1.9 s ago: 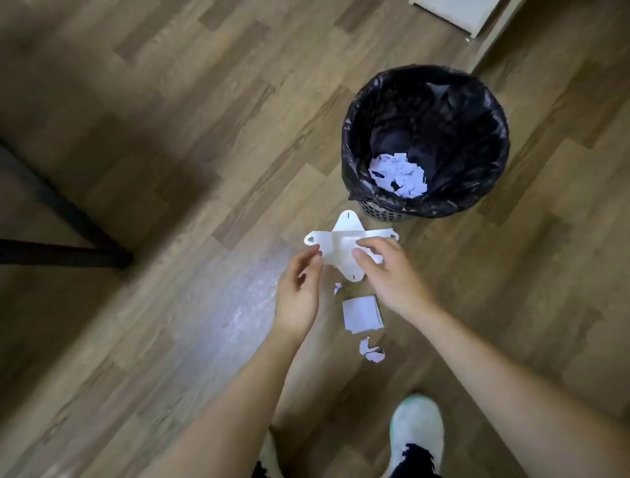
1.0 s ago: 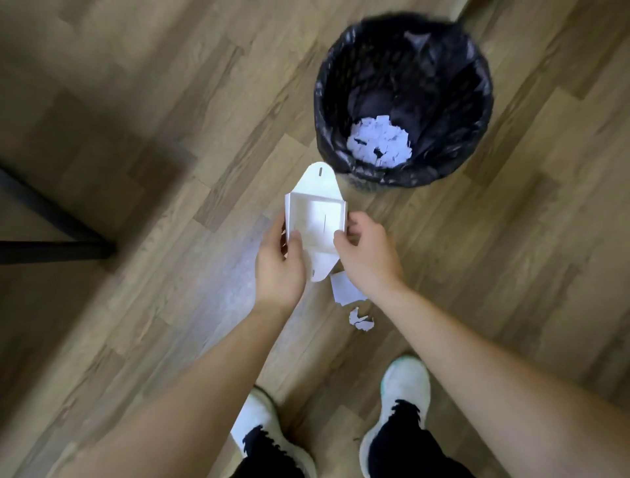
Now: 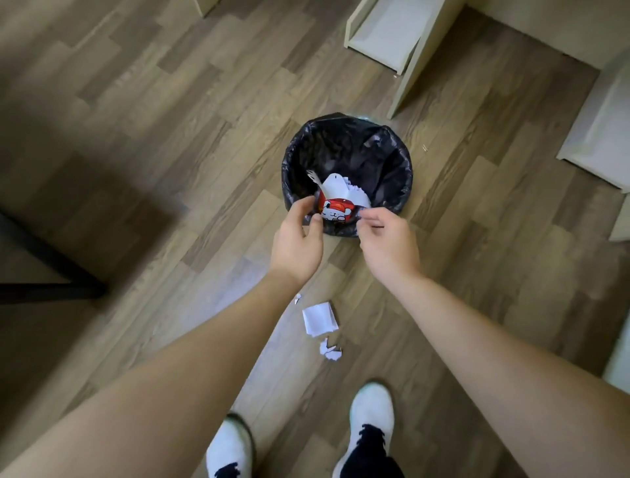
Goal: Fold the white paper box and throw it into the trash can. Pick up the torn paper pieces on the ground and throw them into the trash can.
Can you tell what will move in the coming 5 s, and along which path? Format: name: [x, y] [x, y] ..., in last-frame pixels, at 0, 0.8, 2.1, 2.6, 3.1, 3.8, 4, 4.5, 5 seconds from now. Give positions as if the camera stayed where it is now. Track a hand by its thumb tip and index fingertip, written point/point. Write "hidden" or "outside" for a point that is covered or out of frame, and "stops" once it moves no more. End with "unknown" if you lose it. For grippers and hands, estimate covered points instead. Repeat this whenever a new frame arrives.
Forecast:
white and red paper box: [337, 200] [337, 200] [337, 200] [337, 200] [337, 200] [325, 234] [321, 244] [312, 273] [302, 283]
trash can with black liner: [346, 174] [346, 174] [346, 174] [346, 174] [346, 174] [343, 186] [335, 203] [318, 246] [312, 256]
square folded white paper: [320, 319] [320, 319] [320, 319] [320, 319] [320, 319] [320, 319] [320, 319] [322, 319] [367, 318]
crumpled white paper scrap: hidden [217, 352] [271, 304] [271, 280] [302, 194] hidden hidden hidden hidden
tiny white paper scrap: [297, 298] [297, 298] [297, 298] [308, 290] [348, 198] hidden hidden hidden hidden
left hand: [314, 216]/[313, 199] [210, 348]/[221, 332] [267, 313]/[276, 295] [269, 278]/[273, 288] [309, 194]/[313, 191] [319, 236]/[334, 220] [314, 250]/[328, 242] [297, 309]/[310, 303] [308, 344]/[324, 332]
right hand: [362, 223]/[359, 215] [270, 372]/[272, 358] [297, 305]/[298, 293] [304, 288]/[301, 289] [346, 197]/[347, 193] [350, 251]/[348, 255] [335, 284]/[338, 286] [327, 324]/[342, 317] [370, 332]/[369, 331]

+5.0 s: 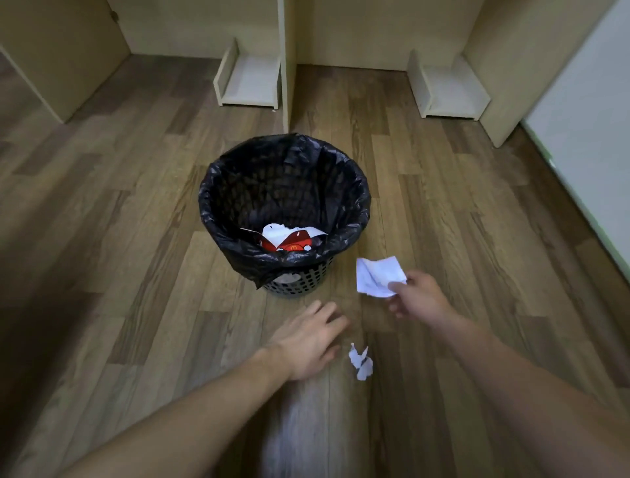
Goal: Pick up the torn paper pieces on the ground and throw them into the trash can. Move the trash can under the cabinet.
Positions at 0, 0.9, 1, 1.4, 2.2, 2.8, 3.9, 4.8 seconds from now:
white and red paper box: [287, 238] [287, 238] [287, 238] [287, 238] [268, 222] outside hidden hidden
trash can with black liner: [285, 211] [285, 211] [285, 211] [285, 211] [279, 188] outside hidden hidden
square folded white paper: [380, 276] [324, 244] [317, 240] [288, 224] [273, 202] outside hidden hidden
jagged torn paper scrap: [361, 363] [344, 240] [310, 194] hidden hidden hidden hidden hidden
left hand: [337, 342]/[346, 317] [328, 237]/[335, 231] [303, 195]/[308, 184] [263, 211]/[256, 174] [218, 200]/[222, 187] outside unknown
right hand: [392, 286]/[391, 288] [322, 190]/[316, 192] [332, 184]/[323, 184] [345, 192]/[348, 177] [340, 187]/[333, 177] outside unknown

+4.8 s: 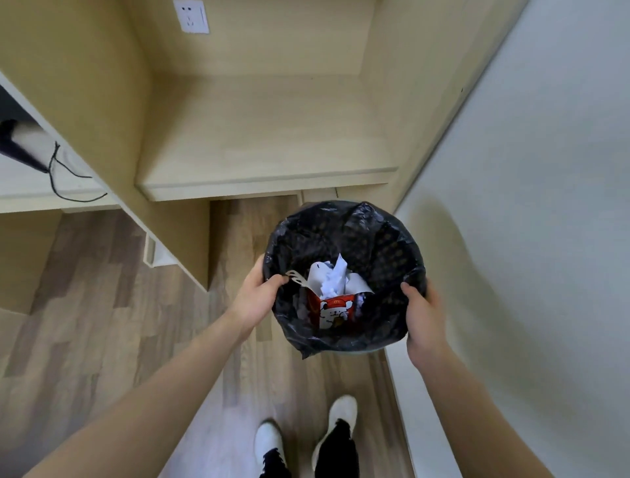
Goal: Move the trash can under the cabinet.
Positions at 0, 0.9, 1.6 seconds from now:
white and red paper box: [332, 299] [337, 278] [338, 282]
left hand: [284, 274]/[281, 250] [317, 275]/[315, 269] [327, 278]/[319, 272]
right hand: [405, 285]/[402, 271] [367, 280]/[367, 274] [367, 278]/[375, 277]

